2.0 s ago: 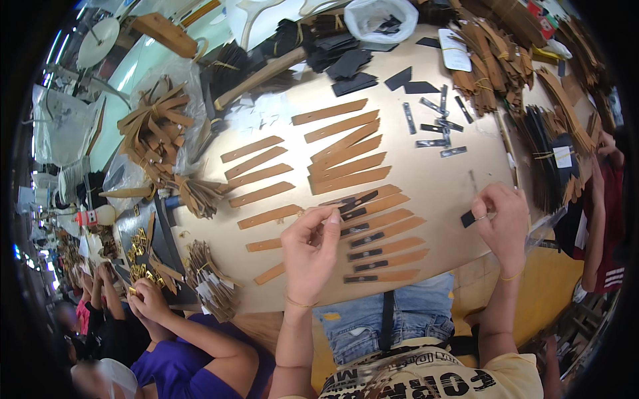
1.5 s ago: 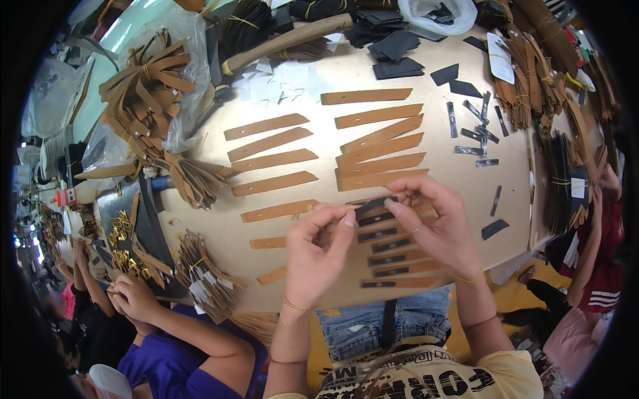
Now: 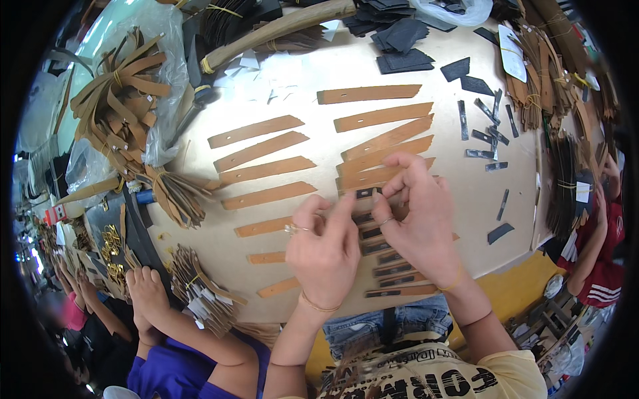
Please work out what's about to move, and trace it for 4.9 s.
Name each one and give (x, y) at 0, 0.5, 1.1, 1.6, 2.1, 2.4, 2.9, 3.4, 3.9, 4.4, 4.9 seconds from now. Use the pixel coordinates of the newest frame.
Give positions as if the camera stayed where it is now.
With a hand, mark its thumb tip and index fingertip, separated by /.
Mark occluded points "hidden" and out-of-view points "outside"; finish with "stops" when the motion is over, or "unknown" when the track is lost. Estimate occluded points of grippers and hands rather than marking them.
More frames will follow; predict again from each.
black adhesive strip with holes: (367, 193) (370, 191) (358, 209) (372, 213) stops
black adhesive strip with holes: (503, 204) (503, 204) (503, 204) (503, 204) (463, 227) (412, 269) (351, 257) (378, 251) (373, 216) (373, 200) (372, 199)
tan leather strap: hidden (394, 186) (383, 201) (397, 207) (397, 207) (397, 207) (397, 207) (397, 207) hidden hidden hidden
tan leather strap: (380, 175) (380, 175) (380, 175) (380, 175) (380, 175) (380, 175) (388, 186) (394, 193) stops
left hand: (344, 214)/(345, 196) (338, 224)/(350, 193) (322, 240)/(328, 207) (348, 248)/(351, 223) (402, 274)/(404, 246) (392, 265)/(396, 250) (340, 259)/(345, 251) (364, 255)/(370, 229) (359, 214)/(357, 214) (356, 197)/(348, 205) (349, 198)/(343, 198)
right hand: (382, 199)/(384, 166) (420, 210)/(394, 186) (383, 246)/(374, 214) (490, 224)/(514, 195) (482, 247)/(505, 184) (436, 262)/(448, 203) (397, 217)/(386, 184) (400, 248)/(386, 221) (391, 217)/(387, 197) (387, 194)/(398, 168) (384, 194)/(400, 166)

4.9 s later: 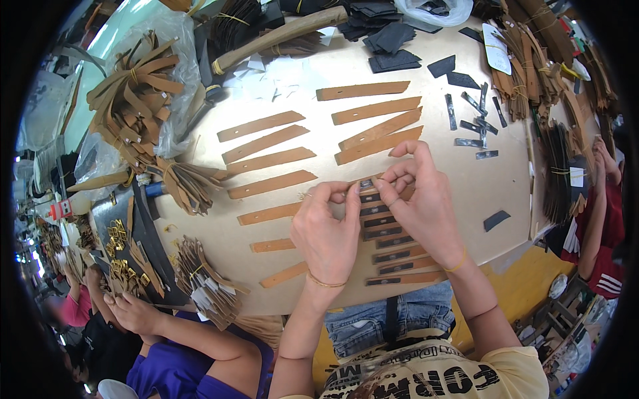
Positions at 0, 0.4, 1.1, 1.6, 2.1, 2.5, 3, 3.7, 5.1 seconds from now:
black adhesive strip with holes: hidden hidden hidden (499, 166) (492, 172) (467, 181) (429, 192) (376, 187) (373, 171)
black adhesive strip with holes: hidden hidden hidden (482, 144) (495, 171) (519, 161) stops
tan leather strap: (379, 146) (379, 146) (379, 146) (379, 146) (379, 146) (379, 146) (383, 145) (393, 165) (393, 165)
left hand: (348, 189)/(342, 189) (331, 218)/(346, 191) (366, 215)/(379, 191) (462, 199)/(456, 173) (487, 161)/(486, 149) (465, 240)/(483, 211) (396, 195)/(359, 136) (369, 192)/(362, 175) (354, 175)/(348, 176)
right hand: (380, 184)/(394, 156) (391, 200)/(375, 180) (481, 152)/(490, 121) (503, 178)/(520, 144) (512, 196)/(535, 175) (486, 218)/(468, 214) (446, 186)/(443, 179) (395, 183)/(391, 180) (389, 169)/(393, 164)

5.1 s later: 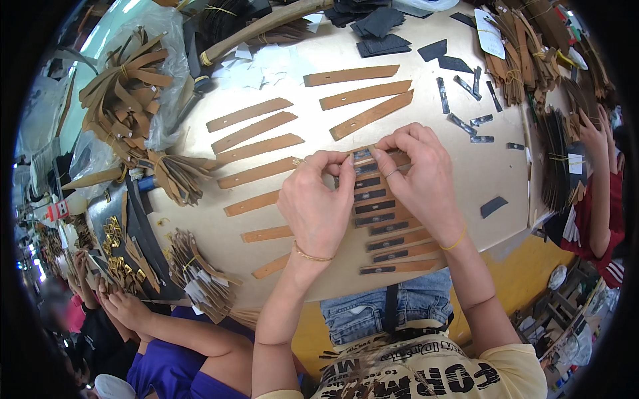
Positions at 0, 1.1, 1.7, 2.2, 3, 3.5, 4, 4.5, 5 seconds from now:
black adhesive strip with holes: (482, 139) (479, 138) (466, 190) (389, 175) (352, 126) (351, 127) (355, 123) (345, 132) (362, 142)
tan leather strap: (371, 116) (371, 116) (371, 116) (371, 116) (371, 116) (371, 116) (374, 114) (381, 125) (389, 135)
left hand: (345, 162)/(339, 163) (337, 178)/(342, 150) (423, 216)/(428, 186) (373, 182)/(368, 177) (337, 136)/(332, 140) (336, 136)/(331, 139) (325, 158)/(338, 132) (315, 159)/(329, 135) (342, 185)/(348, 156)
right hand: (380, 154)/(384, 149) (477, 149)/(483, 137) (472, 192)/(476, 187) (406, 170)/(406, 155) (367, 121)/(376, 92) (367, 121)/(376, 90) (375, 137)/(360, 119) (371, 150)/(360, 118) (458, 137)/(457, 113)

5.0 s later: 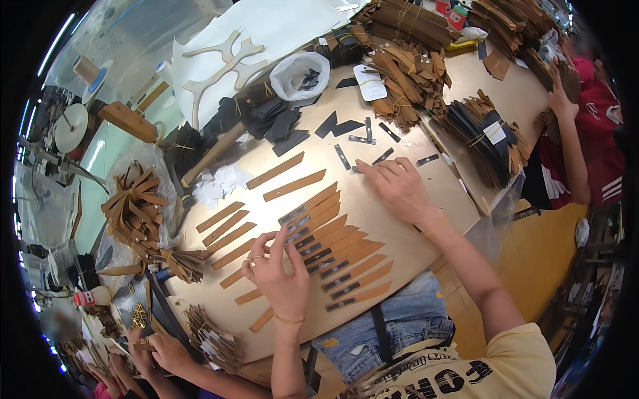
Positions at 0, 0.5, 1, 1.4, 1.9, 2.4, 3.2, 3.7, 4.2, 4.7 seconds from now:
black adhesive strip with holes: (363, 170) (350, 217) (304, 242) (277, 220) (277, 207) stops
black adhesive strip with holes: (342, 157) (342, 157) (342, 157) (342, 157) (342, 157) (342, 157) (342, 157) (340, 153) (337, 183) (305, 246)
left hand: (290, 248)/(285, 227) (337, 241)/(330, 221) (297, 237)/(295, 229) (265, 224)/(259, 215) (274, 211)/(268, 206) (273, 203)/(268, 202) (275, 212)/(275, 199) (270, 226)/(274, 201) (310, 234)/(300, 212) (297, 243)/(303, 234)
right hand: (374, 180)/(363, 163) (365, 221)/(367, 172) (319, 239)/(305, 219) (291, 217)/(281, 190) (291, 198)/(284, 176) (297, 193)/(290, 176) (302, 201)/(289, 197) (346, 182)/(329, 162) (360, 185)/(363, 142) (333, 254)/(312, 220)

